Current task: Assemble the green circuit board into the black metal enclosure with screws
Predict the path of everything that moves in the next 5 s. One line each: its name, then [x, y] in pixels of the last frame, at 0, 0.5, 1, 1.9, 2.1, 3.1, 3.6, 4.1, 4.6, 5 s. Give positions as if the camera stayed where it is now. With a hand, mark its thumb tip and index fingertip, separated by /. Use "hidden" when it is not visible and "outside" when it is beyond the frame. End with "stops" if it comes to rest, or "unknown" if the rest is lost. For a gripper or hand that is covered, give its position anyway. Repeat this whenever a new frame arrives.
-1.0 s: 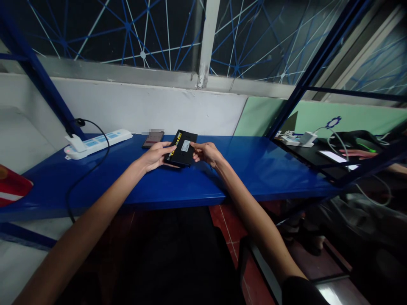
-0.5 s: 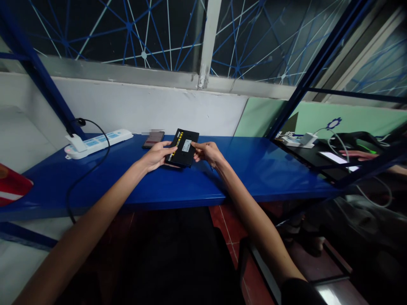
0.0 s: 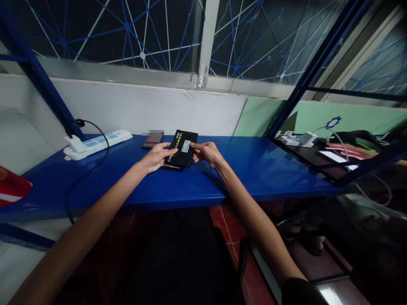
black metal enclosure: [182, 149] [181, 150] [182, 149] [182, 148] [182, 147] [182, 149] [183, 154] [177, 157] [167, 159] [165, 167]
left hand: [179, 151]/[179, 145] [180, 152]/[178, 145] [181, 151]/[181, 146] [181, 150]/[181, 143] [181, 149]/[181, 141] [181, 151]/[183, 144] [182, 153]/[186, 146] [185, 164]/[181, 139] [176, 168]/[176, 149] [177, 176]/[177, 161]
right hand: [189, 144]/[194, 150] [189, 144]/[194, 151] [189, 144]/[193, 151] [188, 144]/[192, 152] [187, 144]/[192, 152] [188, 146]/[196, 161] [193, 139]/[196, 147] [183, 147]/[186, 152] [199, 146]/[208, 147] [205, 140]/[208, 146]

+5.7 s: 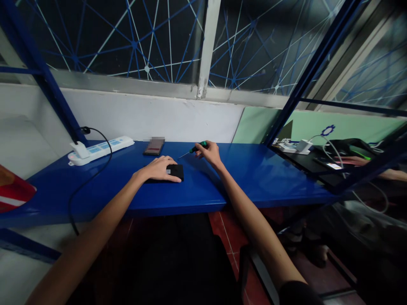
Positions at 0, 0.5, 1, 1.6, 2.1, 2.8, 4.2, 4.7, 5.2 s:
black metal enclosure: [167, 173] [166, 173] [166, 173] [166, 173] [166, 173] [166, 172] [163, 164] [162, 165] [159, 172]
green and black screwdriver: [194, 149] [194, 146] [192, 148] [193, 147] [192, 148] [202, 143] [200, 145] [200, 149] [198, 159]
left hand: [179, 181]/[179, 168] [176, 159]/[172, 158] [173, 158]/[173, 158] [174, 156]/[173, 157] [174, 157]/[174, 159] [178, 177]/[180, 165] [176, 168]/[176, 155] [177, 170]/[177, 158] [176, 180]/[176, 166]
right hand: [195, 143]/[198, 149] [198, 139]/[199, 146] [196, 140]/[197, 146] [198, 140]/[197, 146] [197, 141]/[197, 146] [209, 136]/[209, 141] [207, 138]/[208, 142] [203, 141]/[207, 146] [201, 152]/[205, 155]

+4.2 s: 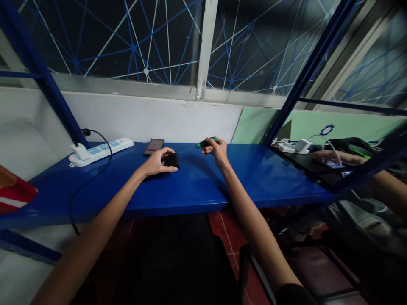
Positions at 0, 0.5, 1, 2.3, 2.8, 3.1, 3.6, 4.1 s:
black metal enclosure: [163, 164] [162, 166] [158, 173] stops
green and black screwdriver: [199, 146] [198, 149] [197, 160] [199, 164] stops
left hand: [175, 168]/[175, 155] [176, 171]/[176, 158] [176, 181]/[175, 166] [175, 179]/[177, 167] [175, 179]/[177, 167] [175, 179]/[177, 167] [175, 165]/[177, 166] [172, 166]/[178, 167]
right hand: [206, 139]/[207, 143] [202, 142]/[205, 146] [200, 153]/[204, 156] [202, 159]/[207, 162] [202, 158]/[208, 168] [201, 161]/[207, 165] [201, 160]/[206, 167] [201, 161]/[209, 169]

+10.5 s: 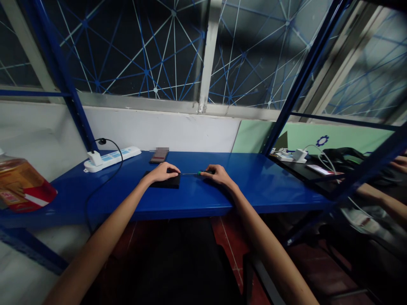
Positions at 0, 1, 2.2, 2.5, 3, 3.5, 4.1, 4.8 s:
left hand: [178, 174]/[181, 174] [179, 174]/[181, 174] [178, 174]/[181, 173] [169, 166]/[174, 163] [172, 169]/[179, 164] [173, 166]/[176, 158] [176, 166]/[176, 165] [174, 167]/[175, 167]

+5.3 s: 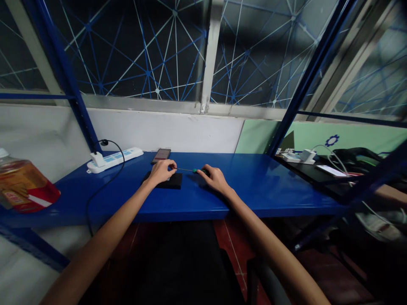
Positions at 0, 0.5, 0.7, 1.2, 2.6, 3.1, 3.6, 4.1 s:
green and black screwdriver: [195, 171] [194, 171] [194, 171] [202, 168] [204, 181] stops
left hand: [175, 169]/[176, 169] [175, 170]/[176, 170] [176, 170]/[176, 170] [180, 173]/[180, 168] [181, 187]/[184, 175] stops
right hand: [198, 171]/[201, 173] [198, 172]/[201, 174] [198, 172]/[201, 174] [204, 168]/[208, 172] [205, 177]/[211, 184] stops

